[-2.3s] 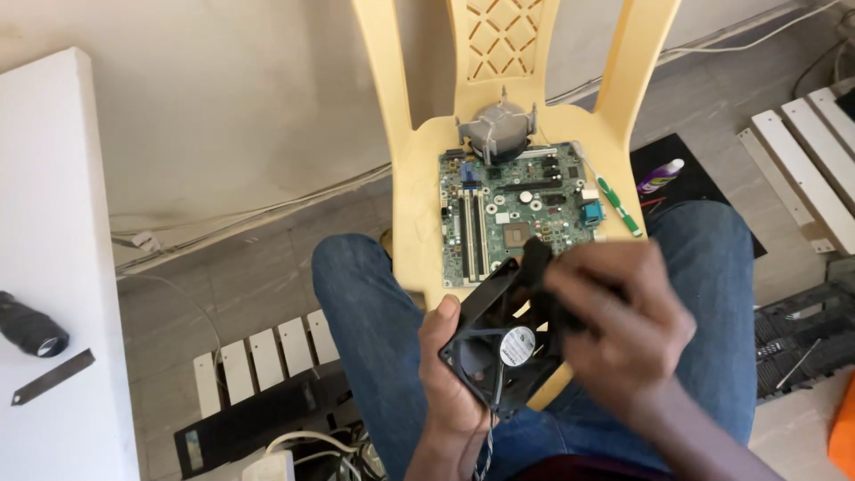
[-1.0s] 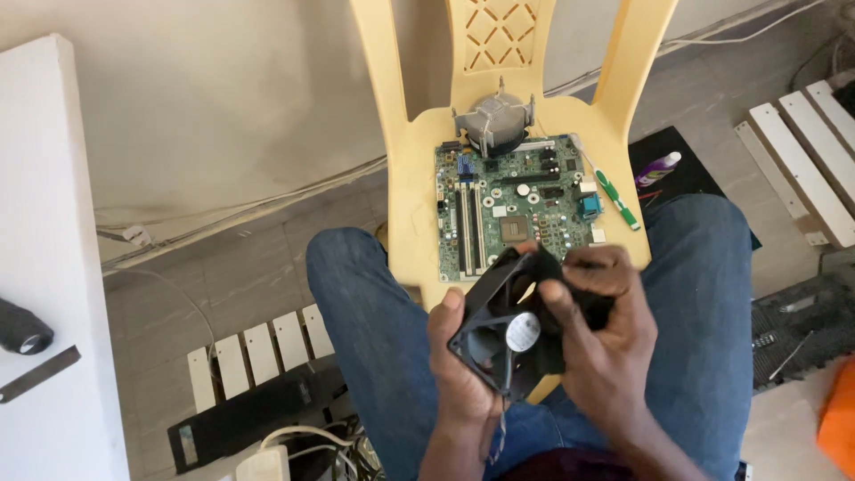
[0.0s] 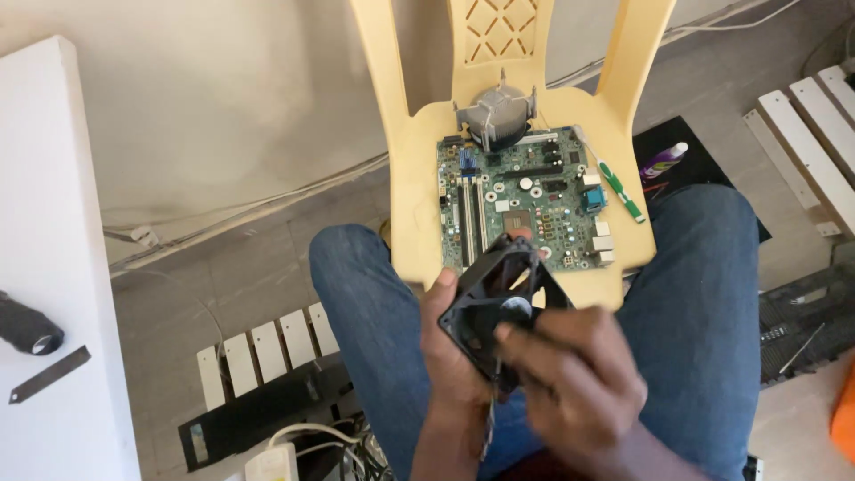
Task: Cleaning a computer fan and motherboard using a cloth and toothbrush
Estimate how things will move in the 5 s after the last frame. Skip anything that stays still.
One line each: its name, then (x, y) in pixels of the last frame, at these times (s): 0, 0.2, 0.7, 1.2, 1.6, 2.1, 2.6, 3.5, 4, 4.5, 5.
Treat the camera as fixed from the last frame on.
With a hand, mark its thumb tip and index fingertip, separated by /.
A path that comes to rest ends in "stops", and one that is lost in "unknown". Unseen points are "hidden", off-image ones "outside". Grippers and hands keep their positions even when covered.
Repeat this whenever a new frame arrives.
black computer fan: (505, 311) (510, 319) (506, 318) (514, 293) (513, 292) (520, 276) (500, 284) (475, 272) (498, 284) (513, 283) hidden
black cloth: (524, 342) (539, 300) (525, 329) (517, 369) (510, 357) (521, 324) (541, 395) (509, 337) (519, 324) (504, 322) (500, 329)
left hand: (451, 274)/(523, 239) (454, 277)/(529, 244) (451, 263)/(527, 243) (453, 245)/(524, 225) (447, 276)/(479, 284) (470, 282)/(493, 315) (426, 244)/(500, 211) (411, 236)/(480, 209) (440, 248)/(516, 219) (475, 274)/(513, 277) (481, 291)/(526, 310)
right hand: (522, 322)/(516, 315) (526, 307)/(521, 304) (527, 325)/(513, 322) (499, 362)/(497, 351) (478, 334)/(485, 320) (485, 299)/(492, 285) (505, 375)/(513, 364) (517, 343)/(501, 329) (527, 286)/(525, 278) (532, 277)/(503, 269) (499, 304)/(479, 287)

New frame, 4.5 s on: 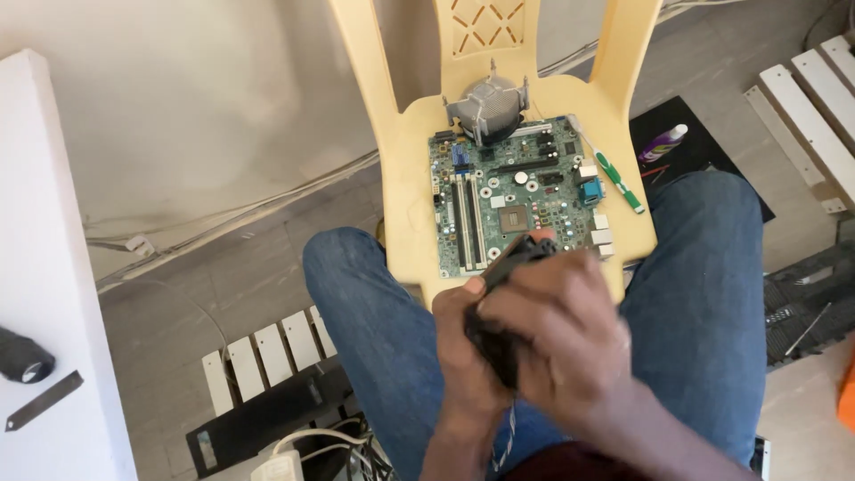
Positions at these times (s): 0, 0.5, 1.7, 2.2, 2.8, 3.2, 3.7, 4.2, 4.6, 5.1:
black computer fan: (508, 294) hidden (484, 305) (477, 305) (477, 299) (482, 291) (506, 297) (495, 295) (513, 308) (503, 307)
black cloth: (497, 345) (492, 354) (521, 329) (512, 328) (512, 340) (513, 351) (529, 358) (542, 351) (538, 350) (525, 364)
left hand: (468, 286)/(508, 287) (473, 308)/(521, 326) (425, 285)/(497, 224) (416, 281)/(483, 223) (422, 275)/(495, 227) (421, 275)/(477, 222) (445, 287)/(500, 226) (434, 283)/(487, 240) (449, 295)/(511, 240) (431, 297)/(491, 238)
right hand: (525, 296)/(494, 288) (489, 328)/(470, 308) (501, 313)/(497, 293) (501, 315)/(497, 300) (510, 332)/(504, 312) (482, 334)/(488, 315) (485, 381)/(477, 328) (507, 380)/(481, 340) (502, 374)/(479, 335) (500, 391)/(475, 337)

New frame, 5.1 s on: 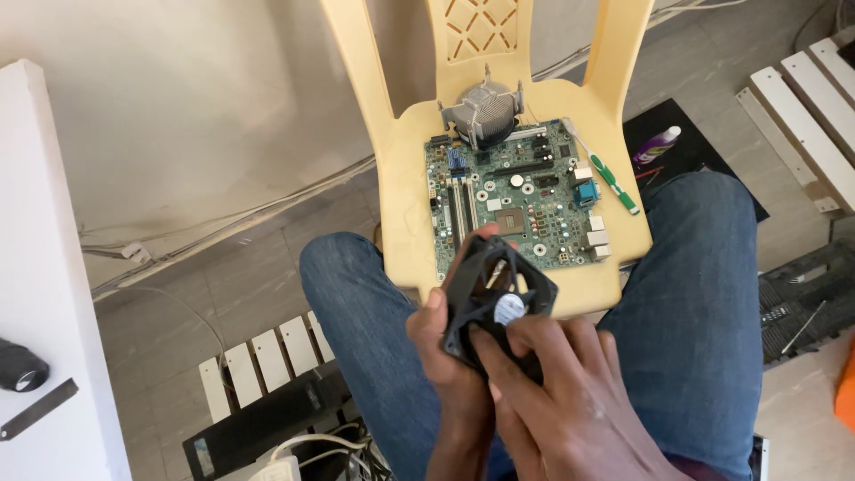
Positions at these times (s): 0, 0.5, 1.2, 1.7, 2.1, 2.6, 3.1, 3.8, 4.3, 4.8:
black computer fan: (498, 305) (495, 314) (488, 310) (491, 313) (498, 318) (516, 320) (514, 319) (513, 332) (524, 327) (523, 331)
black cloth: (521, 361) (548, 369) (523, 366) (504, 360) (527, 371) (515, 365) (530, 352) (569, 386) (538, 383) (532, 384)
left hand: (427, 296)/(485, 237) (427, 291)/(493, 242) (423, 303)/(464, 250) (431, 311)/(481, 260) (440, 289)/(493, 301) (463, 302)/(507, 285) (460, 309)/(506, 296) (447, 312)/(508, 264) (457, 321)/(515, 268) (458, 322)/(507, 268)
right hand: (497, 389)/(471, 335) (533, 393)/(495, 361) (486, 382)/(476, 337) (467, 375)/(455, 335) (497, 367)/(469, 335) (498, 350)/(494, 343) (505, 344)/(492, 341) (554, 357)/(555, 370) (522, 399)/(494, 362) (530, 406)/(501, 365)

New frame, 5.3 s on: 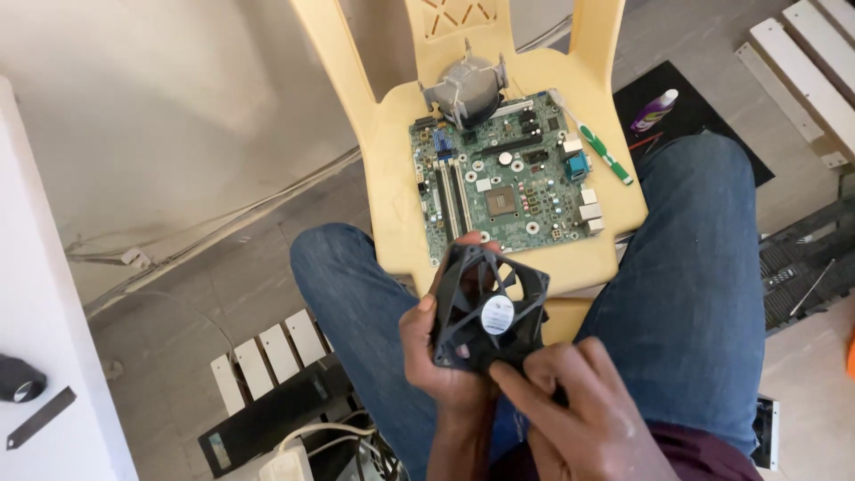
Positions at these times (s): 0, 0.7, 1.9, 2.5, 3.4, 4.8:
black computer fan: (489, 310) (496, 314) (516, 316) (503, 321) (521, 323) (521, 317)
black cloth: (528, 371) (527, 371) (518, 375) (523, 397) (531, 392) (520, 373)
left hand: (421, 305)/(472, 244) (426, 300)/(480, 244) (456, 304)/(497, 303) (440, 308)/(472, 329) (450, 305)/(506, 258) (454, 310)/(503, 254)
right hand: (534, 397)/(496, 372) (519, 390)/(491, 365) (480, 403)/(483, 346) (492, 411)/(492, 364) (495, 386)/(483, 356) (519, 369)/(508, 355)

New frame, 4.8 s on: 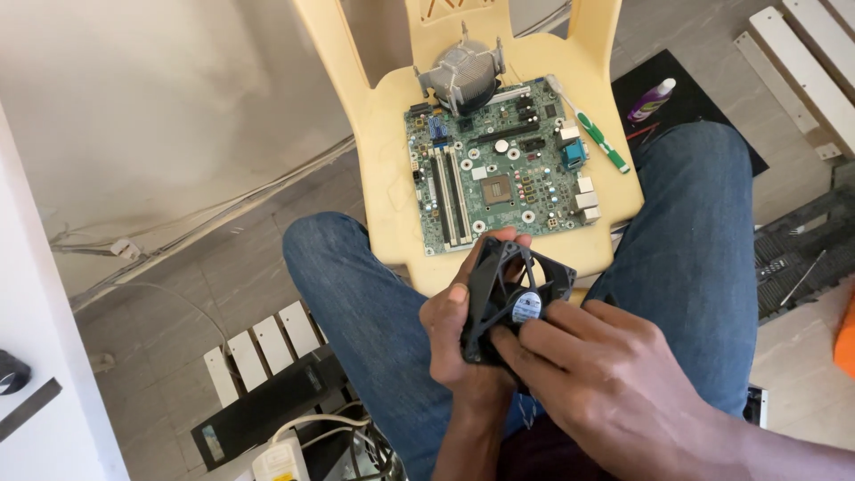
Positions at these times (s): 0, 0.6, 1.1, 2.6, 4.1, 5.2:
black cloth: (514, 358) (514, 340) (517, 349) (541, 359) stops
left hand: (449, 295)/(500, 239) (449, 295)/(482, 294) (451, 308)/(489, 308) (448, 299)/(505, 246) (447, 303)/(489, 308) (443, 299)/(497, 240)
right hand: (513, 354)/(504, 340) (511, 363)/(493, 347) (517, 354)/(501, 347) (520, 359)/(515, 352) (532, 365)/(498, 343) (516, 353)/(511, 345)

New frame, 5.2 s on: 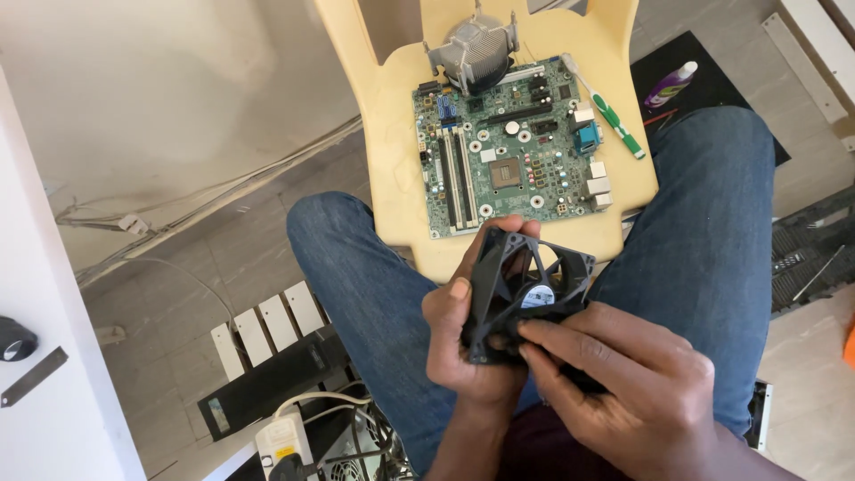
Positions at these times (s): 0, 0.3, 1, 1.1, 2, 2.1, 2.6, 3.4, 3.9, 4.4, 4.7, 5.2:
black computer fan: (529, 295) (531, 296) (527, 298) (531, 302) (519, 306) (517, 300) (506, 305) (496, 265) (476, 263) (493, 269) (503, 282) (487, 290)
black cloth: (554, 350) (536, 341) (530, 345) (527, 347) (541, 349) (534, 340) (535, 375) (588, 372) (598, 320) (544, 265) (526, 267) (519, 277)
left hand: (452, 285)/(510, 226) (465, 291)/(503, 255) (461, 292)/(489, 308) (459, 295)/(487, 314) (445, 300)/(476, 310) (445, 301)/(473, 312) (436, 296)/(462, 315) (417, 253)/(467, 228) (447, 226)/(461, 213) (429, 202)/(489, 213) (455, 206)/(485, 241) (434, 221)/(460, 255)
right hand: (526, 342)/(521, 334) (523, 344)/(513, 341) (532, 367)/(500, 344) (532, 382)/(499, 353) (538, 369)/(494, 339) (525, 375)/(489, 339) (528, 378)/(510, 368) (612, 315)/(590, 320) (659, 307)/(615, 303) (522, 276)/(520, 236) (518, 271)/(502, 237) (499, 272)/(494, 232)

